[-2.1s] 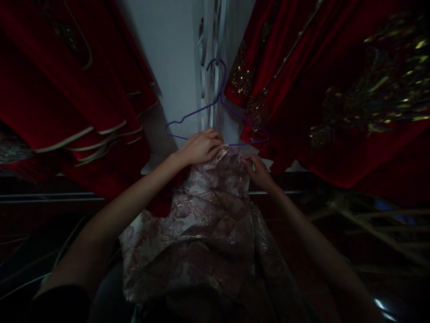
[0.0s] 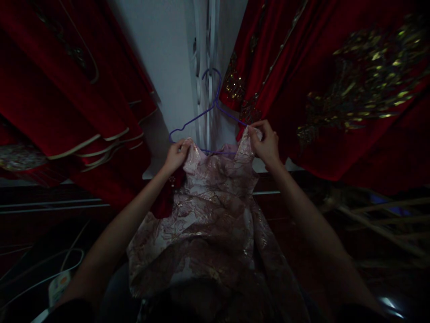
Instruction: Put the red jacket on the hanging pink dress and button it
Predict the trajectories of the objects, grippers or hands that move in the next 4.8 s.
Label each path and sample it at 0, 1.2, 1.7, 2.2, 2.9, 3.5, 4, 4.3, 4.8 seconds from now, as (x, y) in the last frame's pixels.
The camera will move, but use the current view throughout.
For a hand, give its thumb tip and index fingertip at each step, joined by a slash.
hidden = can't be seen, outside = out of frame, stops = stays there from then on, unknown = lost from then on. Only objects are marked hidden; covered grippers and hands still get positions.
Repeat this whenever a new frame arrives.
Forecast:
pink brocade dress: (212, 214) (209, 215) (210, 217) (209, 218) (215, 222) (211, 221) (209, 220) (203, 227) (203, 227)
small red jacket: (168, 196) (168, 196) (168, 196) (163, 192) (173, 165) (169, 170) (173, 162) (168, 159) (160, 164)
left hand: (189, 142)/(191, 147) (167, 135)/(169, 136) (160, 131)/(167, 134) (177, 172)/(176, 170) (190, 109)/(190, 115) (175, 123)/(173, 132) (184, 123)/(182, 126) (182, 124)/(180, 129) (180, 133)/(179, 139)
right hand: (251, 129)/(251, 129) (251, 128)/(251, 128) (249, 128)/(249, 130) (248, 128)/(250, 131) (251, 131)/(249, 130) (247, 132)/(246, 133) (233, 121)/(237, 134) (207, 130)/(208, 139) (206, 137)/(207, 143)

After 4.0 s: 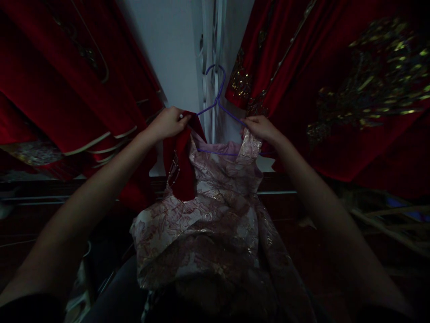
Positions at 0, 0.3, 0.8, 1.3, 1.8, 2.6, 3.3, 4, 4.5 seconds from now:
pink brocade dress: (214, 215) (208, 224) stops
small red jacket: (180, 157) (176, 155) (170, 159) (172, 156) (187, 142) (216, 133) (219, 135) (213, 138) (214, 141)
purple plastic hanger: (218, 117) (215, 114) (214, 115) (213, 114) (215, 113) (220, 111) (221, 112) (218, 105) (218, 105)
left hand: (190, 120)/(187, 123) (187, 121)/(186, 126) (186, 130)/(184, 136) (186, 130)/(183, 137) (190, 132)/(188, 136) (196, 138)/(193, 138) (201, 140)/(198, 141) (199, 141)/(193, 141) (212, 154)/(213, 153)
right hand: (239, 118)/(243, 131) (212, 127)/(213, 136) (211, 134)/(213, 141) (212, 145)/(225, 144) (218, 141)/(223, 136) (294, 120)/(286, 114) unknown

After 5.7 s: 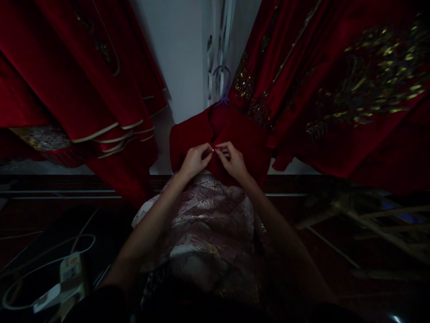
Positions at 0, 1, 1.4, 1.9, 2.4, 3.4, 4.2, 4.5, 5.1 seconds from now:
small red jacket: (218, 137) (221, 134) (221, 134) (219, 147) stops
left hand: (212, 154)/(215, 153) (217, 152)/(216, 153) (217, 151)/(218, 150) (217, 170)/(214, 162) (212, 171)/(214, 170) (200, 161)/(192, 156) (196, 157)/(194, 155) (197, 158)/(195, 154) (199, 162)/(196, 158)
right hand: (219, 151)/(216, 148) (220, 150)/(217, 141) (220, 149)/(217, 140) (223, 177)/(222, 170) (216, 177)/(220, 165) (223, 164)/(229, 160) (199, 157)/(204, 155) stops

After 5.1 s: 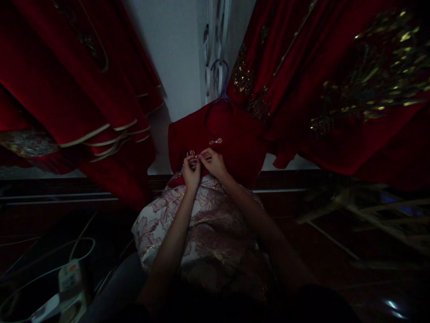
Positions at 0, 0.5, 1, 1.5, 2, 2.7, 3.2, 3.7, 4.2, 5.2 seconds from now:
left hand: (199, 162)/(196, 158) (195, 173)/(189, 170) (196, 180)/(191, 182) (205, 182)/(201, 179) (203, 182)/(200, 179) (205, 184)/(204, 177) (207, 183)/(205, 179) (206, 184)/(203, 180) (206, 183)/(205, 180) (203, 182)/(202, 181)
right hand: (201, 158)/(201, 157) (218, 178)/(216, 174) (215, 177)/(216, 173) (212, 178)/(213, 172) (210, 180)/(209, 177) (215, 179)/(212, 175) (213, 180)/(209, 176) (210, 182)/(207, 177) (208, 181)/(208, 175) (219, 174)/(218, 175)

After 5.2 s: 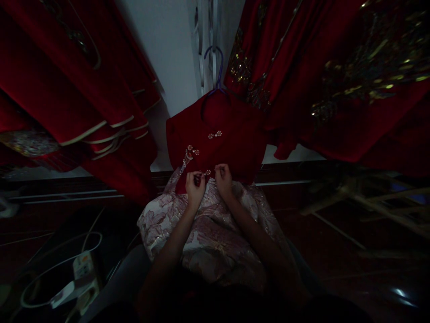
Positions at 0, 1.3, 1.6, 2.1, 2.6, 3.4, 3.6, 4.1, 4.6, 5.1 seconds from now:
small red jacket: (216, 138) (217, 139) (218, 139) (219, 139) (223, 141) (224, 140) (222, 136) (218, 115) (220, 110) (220, 126)
left hand: (202, 176)/(201, 175) (205, 176)/(204, 175) (197, 161)/(200, 161) (199, 151)/(197, 151) (219, 139)/(216, 133) (215, 134)/(218, 133) (212, 132)/(214, 131) (174, 126)/(171, 106) (163, 114)/(167, 101) unknown
right hand: (218, 167)/(217, 168) (209, 178)/(209, 171) (214, 177)/(215, 172) (214, 176)/(215, 172) (214, 177)/(216, 173) (216, 171)/(222, 166) (220, 143)/(226, 134) (222, 117)/(241, 117) (257, 106)/(263, 104) (267, 120)/(268, 124)

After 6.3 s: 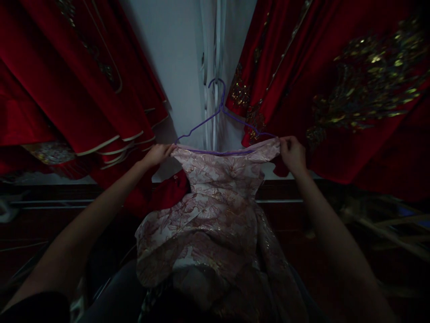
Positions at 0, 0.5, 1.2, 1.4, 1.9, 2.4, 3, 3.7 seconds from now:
pink brocade dress: (215, 217) (212, 224) (214, 225) (213, 226) (211, 225) (205, 215) stops
purple plastic hanger: (221, 119) (217, 122) (212, 128) (212, 130) (214, 126) stops
left hand: (176, 148)/(173, 155) (229, 153)/(230, 151) (221, 173)/(221, 173) (225, 173)/(225, 173) (239, 168)/(236, 172) (195, 137)/(196, 145) (175, 146)/(177, 152) (185, 134)/(185, 140)
right hand: (281, 141)/(279, 142) (268, 162)/(267, 163) (286, 155)/(281, 161) (285, 152)/(279, 157) (264, 127)/(260, 129) (259, 128)/(260, 131) (259, 127)/(260, 130) (254, 131)/(258, 136)

